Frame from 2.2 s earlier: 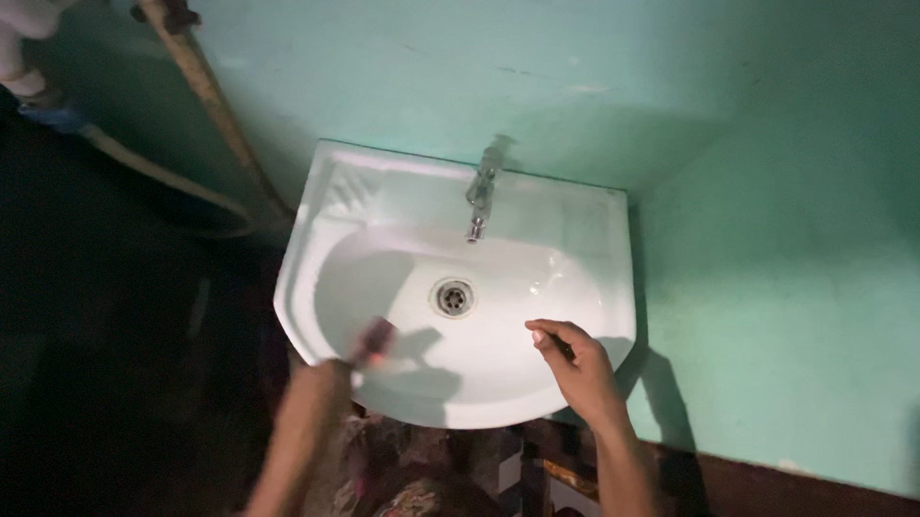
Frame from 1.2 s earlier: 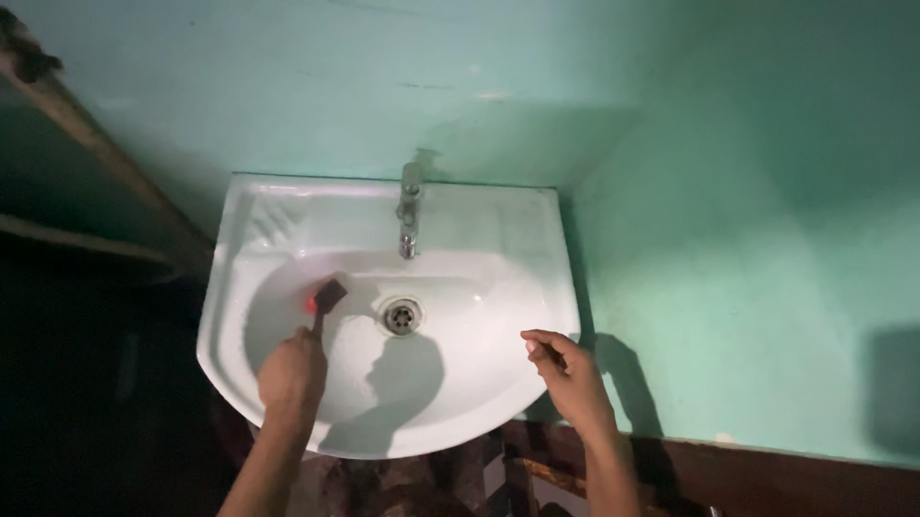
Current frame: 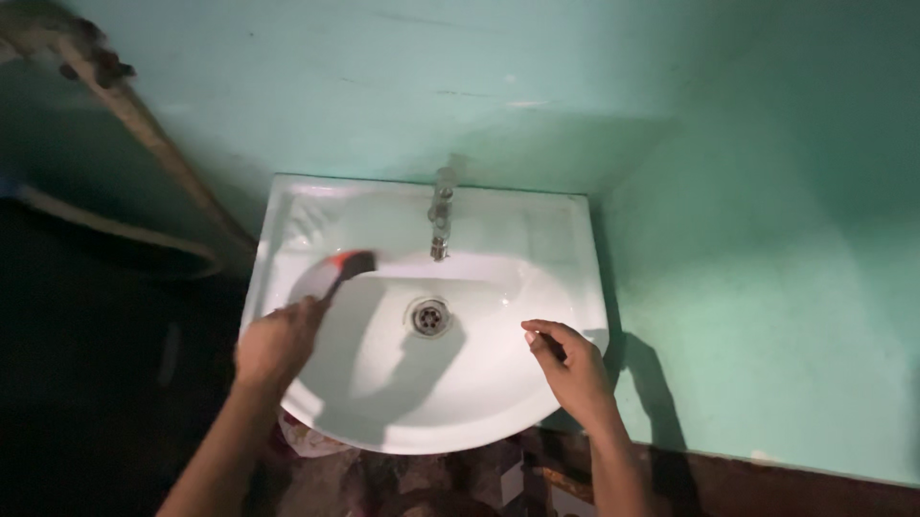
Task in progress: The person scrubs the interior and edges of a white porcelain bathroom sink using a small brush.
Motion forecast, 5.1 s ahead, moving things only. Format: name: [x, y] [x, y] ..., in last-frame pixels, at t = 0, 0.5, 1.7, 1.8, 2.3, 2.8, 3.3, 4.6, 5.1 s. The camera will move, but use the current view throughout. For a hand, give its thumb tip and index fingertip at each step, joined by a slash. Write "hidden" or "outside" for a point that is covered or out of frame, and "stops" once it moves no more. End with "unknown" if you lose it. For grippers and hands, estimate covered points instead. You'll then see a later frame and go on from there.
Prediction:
small dark scrub brush with red bristles: [345, 274] [455, 279] [507, 284] [478, 284] [344, 312] [489, 355] [309, 345] [243, 297] [259, 382]
left hand: [307, 319]/[304, 303] [429, 308]/[418, 311] [483, 307]/[473, 311] [453, 313]/[448, 316] [337, 322]/[342, 345] [485, 372]/[478, 387] [300, 369]/[302, 392] [238, 331]/[245, 351] [251, 435]/[259, 446]
right hand: [527, 336]/[524, 326] [557, 352]/[555, 338] [566, 310]/[569, 292] [587, 277]/[591, 262] [571, 267]/[574, 254] [586, 295]/[590, 279] [548, 283]/[551, 273] [460, 314]/[462, 303] [436, 313]/[438, 302]

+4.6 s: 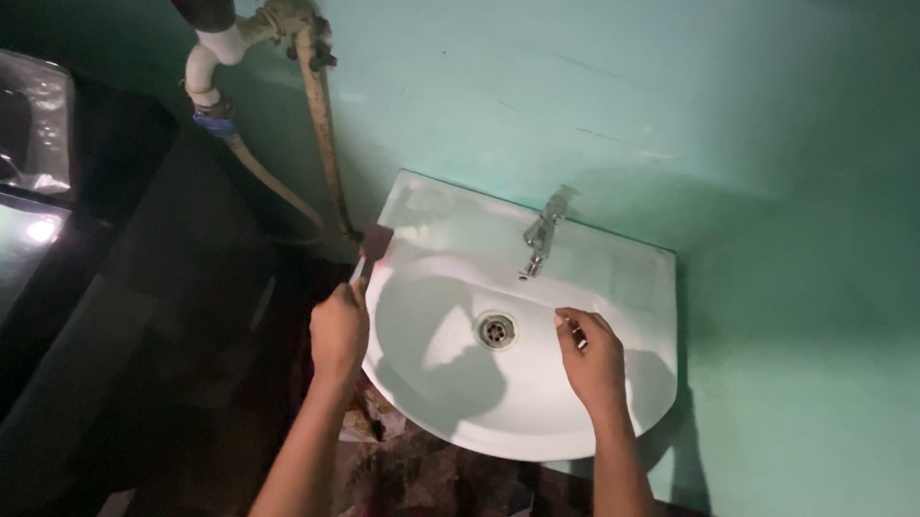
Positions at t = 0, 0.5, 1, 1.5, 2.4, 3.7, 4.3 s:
small dark scrub brush with red bristles: [369, 254] [354, 334] [379, 340] [343, 290] [358, 316] [485, 215] [448, 214]
left hand: [360, 282]/[355, 301] [339, 378]/[337, 392] [357, 376]/[354, 378] [324, 331]/[318, 350] [349, 361]/[348, 373] [471, 246]/[470, 249] [442, 247]/[440, 258]
right hand: [558, 320]/[560, 311] [535, 314]/[537, 305] [505, 312]/[507, 303] [503, 296]/[504, 286] [544, 273]/[541, 260] [509, 167]/[522, 181] [509, 167]/[524, 182]

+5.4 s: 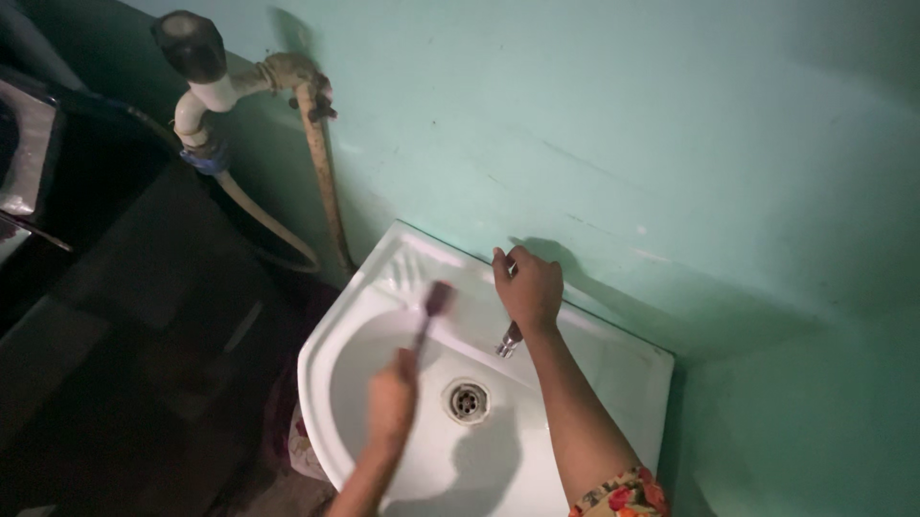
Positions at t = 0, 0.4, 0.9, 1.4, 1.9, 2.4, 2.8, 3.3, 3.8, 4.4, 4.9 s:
small dark scrub brush with red bristles: [431, 310] [462, 322] [381, 308] [485, 309] [393, 258] [394, 293] [404, 250] [411, 292] [420, 304] [414, 274] [485, 302]
left hand: [410, 351]/[411, 360] [443, 361]/[440, 367] [373, 355]/[365, 362] [471, 337]/[462, 354] [382, 288]/[379, 302] [386, 332]/[382, 351] [394, 277]/[388, 297] [396, 325]/[393, 341] [408, 339]/[405, 359] [398, 302]/[393, 311] [465, 332]/[463, 342]

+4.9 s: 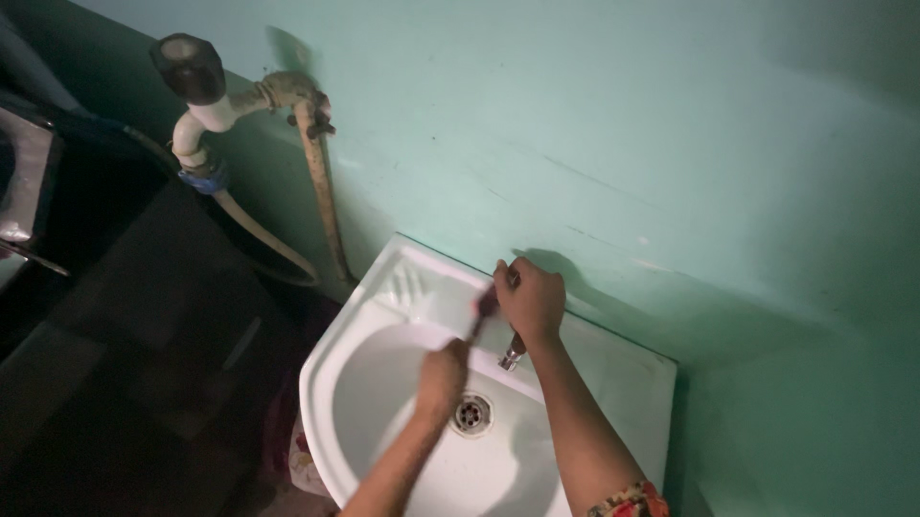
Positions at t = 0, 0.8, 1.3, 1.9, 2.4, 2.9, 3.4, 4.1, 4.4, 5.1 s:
small dark scrub brush with red bristles: [482, 313] [442, 314] [421, 281] [420, 271] [399, 307] [383, 301] [386, 269] [325, 358] [394, 269] [312, 395]
left hand: [462, 344]/[461, 354] [428, 353]/[427, 369] [412, 313]/[408, 330] [410, 304]/[405, 318] [384, 346]/[381, 361] [370, 339]/[370, 355] [376, 298]/[371, 316] [308, 411]/[309, 418] [384, 299]/[382, 312] [299, 444]/[296, 453]

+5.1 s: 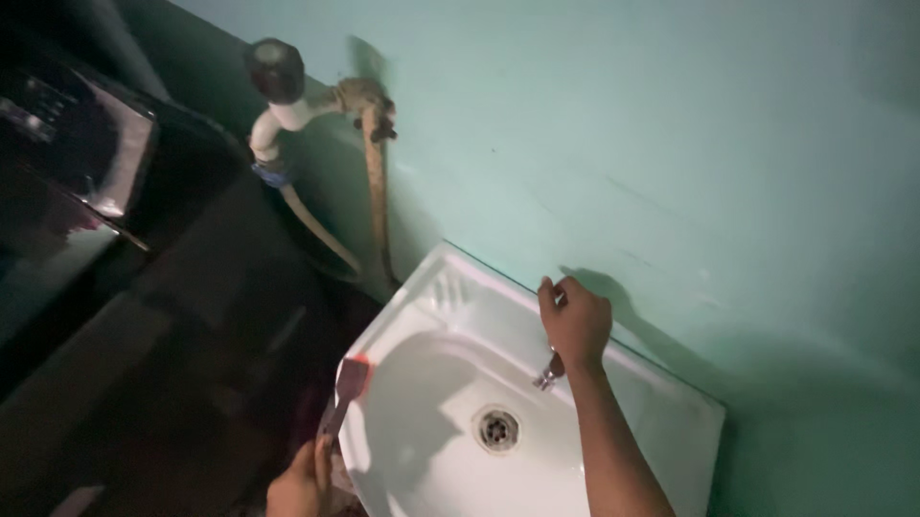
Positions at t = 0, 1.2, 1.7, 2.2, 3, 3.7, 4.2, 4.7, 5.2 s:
small dark scrub brush with red bristles: [345, 393] [419, 290] [510, 361] [479, 340] [452, 344] [456, 353] [463, 367] [456, 358] [458, 368]
left hand: [328, 439]/[324, 448] [406, 321]/[406, 339] [483, 391]/[485, 394] [459, 381]/[457, 388] [440, 388]/[431, 402] [429, 383]/[405, 391] [440, 389]/[423, 390] [419, 382]/[422, 378] [444, 392]/[423, 401]

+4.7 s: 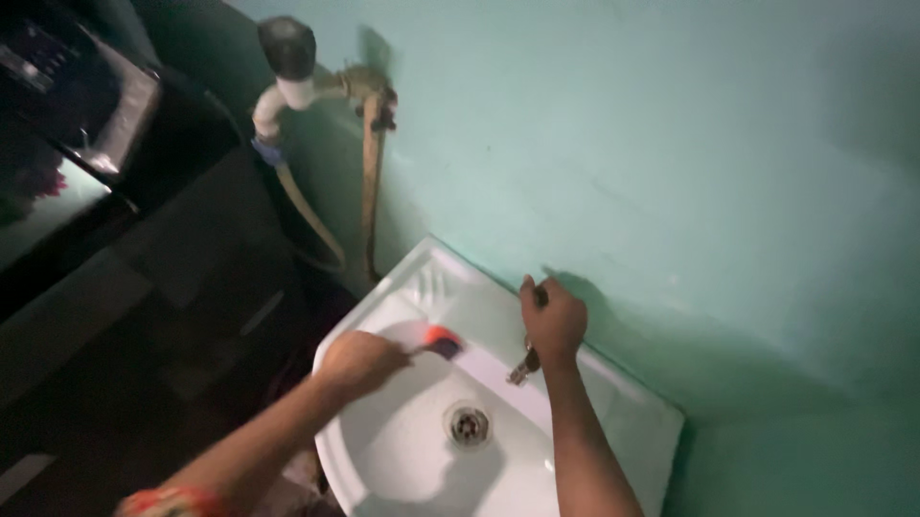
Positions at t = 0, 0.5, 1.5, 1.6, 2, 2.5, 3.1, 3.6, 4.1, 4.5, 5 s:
small dark scrub brush with red bristles: [434, 345] [435, 357] [427, 503] outside [395, 377] outside [452, 461] [363, 414] outside [340, 415] [350, 447]
left hand: [396, 365]/[399, 362] [419, 380]/[398, 387] [409, 497]/[396, 510] outside [384, 392]/[362, 410] outside [429, 477]/[420, 482] [339, 446]/[319, 475] outside [318, 465]/[309, 495] [314, 496]/[311, 512]
right hand: [527, 278]/[538, 298] [523, 279]/[535, 298] [524, 277]/[534, 297] [522, 277]/[533, 296] [523, 280]/[534, 297] [525, 280]/[536, 298] [527, 283]/[537, 300] [527, 289]/[537, 308] [525, 291]/[534, 307] [456, 331]/[466, 347] [419, 361]/[429, 371]

